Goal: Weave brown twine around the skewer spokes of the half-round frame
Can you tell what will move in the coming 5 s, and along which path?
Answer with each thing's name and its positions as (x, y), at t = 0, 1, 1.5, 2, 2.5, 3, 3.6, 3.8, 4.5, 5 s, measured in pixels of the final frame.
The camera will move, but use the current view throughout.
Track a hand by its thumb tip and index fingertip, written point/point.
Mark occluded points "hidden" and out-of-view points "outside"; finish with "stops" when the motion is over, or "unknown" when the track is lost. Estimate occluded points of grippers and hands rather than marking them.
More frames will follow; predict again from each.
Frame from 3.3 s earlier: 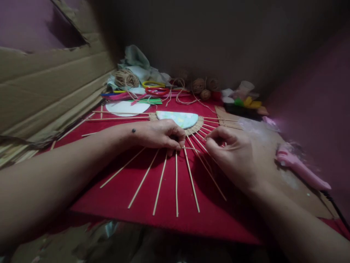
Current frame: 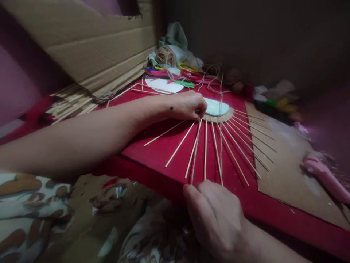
strand of brown twine: (193, 172) (186, 168) (199, 168) (271, 101) (252, 106) (233, 107) (235, 104) (236, 103) (238, 106) (238, 108)
left hand: (196, 119)/(199, 121) (201, 124)/(198, 126) (202, 124)/(199, 127) (200, 121)/(200, 123) (198, 122)/(203, 116) (198, 108)/(197, 102) (198, 110)/(197, 104) (203, 105)/(203, 106) (200, 119)/(211, 122) (209, 108)/(210, 110)
right hand: (195, 204)/(184, 186) (198, 208)/(182, 186) (216, 191)/(204, 189) (291, 93)/(293, 89) (264, 99)/(256, 98) (220, 117)/(219, 121) stops

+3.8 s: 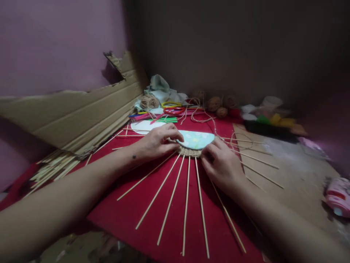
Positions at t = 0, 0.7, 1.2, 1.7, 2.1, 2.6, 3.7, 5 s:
strand of brown twine: (216, 136) (220, 138) (221, 139) (205, 156) (212, 179) (207, 239) (245, 137) (224, 145)
left hand: (181, 144)/(182, 144) (180, 159)/(193, 160) (186, 148)/(188, 149) (191, 158)/(194, 157) (191, 160)/(190, 162) (196, 162)/(200, 164) (194, 161)/(194, 162) (207, 154)/(204, 155)
right hand: (205, 154)/(204, 158) (206, 153)/(204, 158) (206, 153)/(204, 157) (208, 156)/(204, 158) (218, 187)/(217, 193) outside (267, 129)/(261, 131) (230, 153)/(221, 148)

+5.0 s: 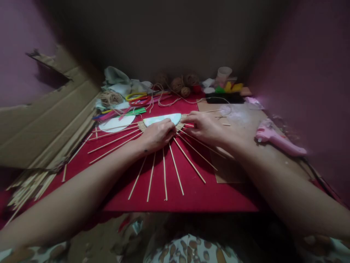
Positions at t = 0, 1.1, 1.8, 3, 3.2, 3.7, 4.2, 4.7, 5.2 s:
strand of brown twine: (185, 121) (195, 147) (210, 168) (197, 113) (193, 100) (192, 103) (181, 103) (183, 118) (186, 117)
left hand: (174, 132)/(173, 134) (175, 135)/(172, 137) (174, 136)/(180, 132) (175, 137)/(179, 135) (175, 136)/(178, 131) (177, 129)/(173, 129) (178, 128)/(176, 129) (177, 130)/(178, 128) (170, 120)/(171, 122)
right hand: (190, 126)/(183, 124) (202, 149)/(201, 154) (226, 173)/(222, 179) (202, 104)/(205, 106) (197, 87)/(197, 94) (196, 92)/(195, 96) (188, 105)/(182, 99) (187, 122)/(186, 124) (189, 118)/(188, 120)

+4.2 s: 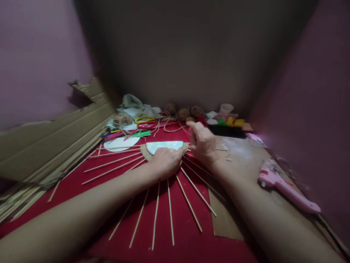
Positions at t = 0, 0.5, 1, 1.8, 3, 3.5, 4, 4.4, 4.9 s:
half-round frame with skewer spokes: (164, 154) (165, 155) (169, 155) (171, 155) (166, 156) stops
strand of brown twine: (185, 133) (186, 147) (189, 146) (187, 135) (188, 144) (188, 144) (188, 144) (186, 146) (189, 164)
loose ball of brown twine: (122, 121) (122, 121) (122, 121) (122, 121) (122, 121) (126, 116) (127, 114) stops
left hand: (179, 157)/(178, 157) (178, 158)/(179, 157) (173, 148)/(174, 150) (152, 151)/(159, 145) (142, 132)/(143, 128) (130, 117)/(123, 112) unknown
right hand: (192, 136)/(186, 129) (190, 151)/(188, 154) (192, 147)/(190, 149) (191, 145)/(190, 148) (185, 155)/(184, 159) (184, 157)/(181, 159) (184, 157)/(181, 158) (183, 156)/(183, 156) (194, 165)/(194, 171)

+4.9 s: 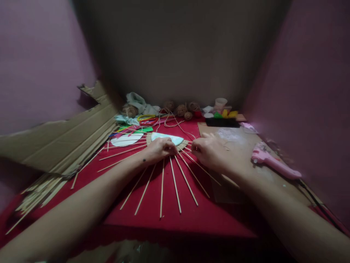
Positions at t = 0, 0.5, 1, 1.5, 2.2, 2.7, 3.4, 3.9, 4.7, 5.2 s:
strand of brown twine: (190, 150) (199, 180) (202, 184) (206, 181) (213, 173) (216, 165) (225, 172) (210, 167) (190, 160) (194, 167)
left hand: (176, 152)/(177, 154) (177, 153)/(177, 156) (183, 156)/(184, 157) (186, 155)/(182, 158) (182, 152)/(177, 157) (179, 153)/(175, 157) (181, 153)/(176, 158) (181, 155)/(176, 158) (172, 149)/(172, 149) (180, 154)/(178, 158)
right hand: (195, 149)/(195, 155) (213, 188)/(215, 196) (214, 190)/(216, 198) (223, 186)/(219, 191) (229, 177)/(238, 185) (232, 166)/(242, 171) (245, 174)/(255, 184) unknown

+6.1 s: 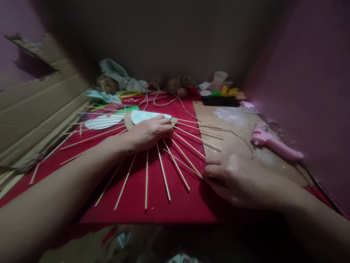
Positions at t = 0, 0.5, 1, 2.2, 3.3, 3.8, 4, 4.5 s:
half-round frame with skewer spokes: (150, 124) (150, 124) (152, 126) (153, 127) (154, 128) (153, 127) (156, 124) (158, 124)
strand of brown twine: (194, 172) (197, 176) (199, 131) (208, 146) (214, 151) (216, 120) (208, 111) (186, 117)
left hand: (171, 132)/(167, 138) (172, 130)/(166, 137) (174, 134)/(172, 138) (179, 132)/(174, 133) (183, 130)/(179, 132) (185, 134)/(182, 135) (175, 131)/(175, 125) (173, 123)/(172, 110)
right hand: (213, 180)/(217, 189) (216, 183)/(223, 194) (220, 125)/(220, 130) (224, 149)/(222, 152) (225, 156)/(226, 159) (225, 117)/(229, 121) (218, 102)/(221, 105) (192, 121)/(189, 123)

